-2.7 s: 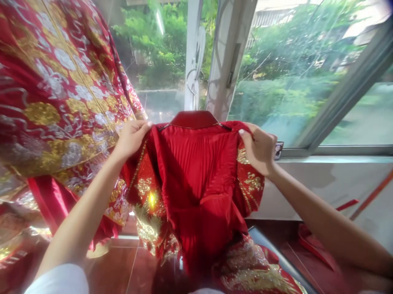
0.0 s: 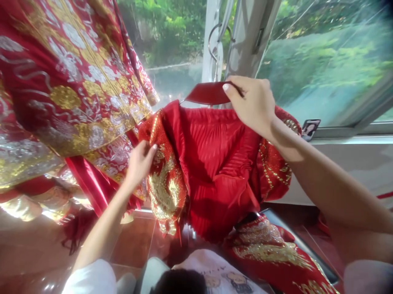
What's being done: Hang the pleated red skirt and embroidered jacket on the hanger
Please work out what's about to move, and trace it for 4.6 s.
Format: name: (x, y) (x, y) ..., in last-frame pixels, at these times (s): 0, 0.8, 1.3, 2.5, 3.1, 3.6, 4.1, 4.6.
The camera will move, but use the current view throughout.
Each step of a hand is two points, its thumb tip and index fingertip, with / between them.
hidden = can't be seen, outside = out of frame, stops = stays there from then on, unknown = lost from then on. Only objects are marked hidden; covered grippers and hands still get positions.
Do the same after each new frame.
pleated red skirt: (212, 167) (209, 168) (214, 165) hidden (236, 160) (207, 164) (218, 158) (213, 154)
red-brown wooden hanger: (209, 93) (214, 92) (214, 92) (202, 90) (208, 89) (203, 89) (201, 90) (217, 88)
left hand: (156, 147)/(152, 154) (174, 108)/(166, 121) (179, 92)/(163, 112) (260, 94)/(249, 100) (245, 95)/(245, 98) (253, 92)/(241, 96) (257, 100)/(253, 100) (197, 211)/(202, 211)
right hand: (227, 87)/(220, 94) (258, 99)/(247, 100) unknown

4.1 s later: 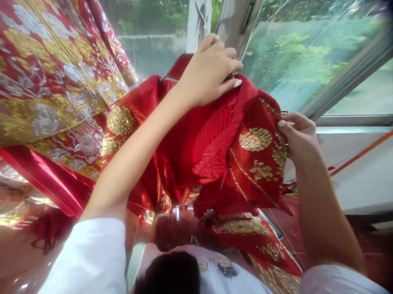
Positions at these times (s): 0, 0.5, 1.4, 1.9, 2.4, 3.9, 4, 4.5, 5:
pleated red skirt: (200, 147) (196, 143) (192, 137) (195, 141) (196, 138) (197, 142) stops
red-brown wooden hanger: (183, 67) (202, 68) stops
left hand: (243, 82)/(239, 82) (179, 200)/(183, 200) (176, 199)/(178, 202) (177, 187)/(177, 183) (173, 186)/(177, 189) (149, 178)/(152, 182) (158, 185)/(160, 192) (176, 198)/(180, 200) (173, 175)/(170, 177)
right hand: (275, 118)/(280, 125) (185, 188)/(187, 192) (178, 193)/(180, 203) (184, 175)/(183, 183) (180, 169)/(181, 178) (178, 198)/(184, 213) (181, 202)/(185, 215) (174, 194)/(173, 195) (176, 190)/(177, 199)

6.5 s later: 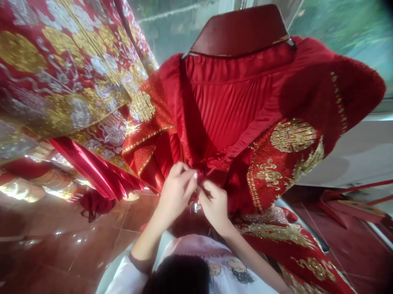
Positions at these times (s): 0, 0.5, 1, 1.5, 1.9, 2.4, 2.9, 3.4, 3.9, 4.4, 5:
pleated red skirt: (224, 131) (224, 129) (227, 131) (225, 133) (227, 141) (222, 155) (217, 154) (232, 163) (222, 161) (220, 159) (223, 153)
left hand: (196, 175)/(201, 181) (200, 172)/(194, 169) (172, 190)/(171, 186) (195, 186)/(196, 171) (179, 159)/(180, 159) (174, 119)/(162, 104) (200, 132)/(206, 128) (241, 112)/(222, 104) (178, 100)/(167, 100) (233, 83)/(231, 87) (208, 102)/(208, 104)
right hand: (196, 184)/(196, 193) (197, 185)/(195, 191) (198, 186)/(196, 192) (205, 183)/(201, 188) (264, 173)/(246, 164) (290, 109)/(286, 116) (238, 121)/(232, 128) (272, 95)/(265, 94) (281, 117)/(276, 120) (242, 82)/(224, 83) (237, 96)/(234, 104)

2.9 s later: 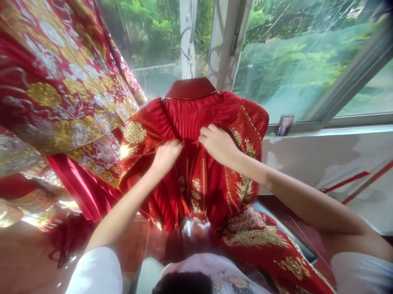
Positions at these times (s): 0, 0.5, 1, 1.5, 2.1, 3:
left hand: (179, 147)/(184, 144) (194, 132)/(184, 127) (158, 125)/(151, 125) (192, 115)/(192, 118) (180, 126)/(179, 127) (163, 118)/(166, 116)
right hand: (204, 138)/(201, 143) (214, 122)/(210, 122) (224, 135)/(223, 137) (197, 115)/(188, 115) (197, 122)/(198, 127) (222, 111)/(226, 120)

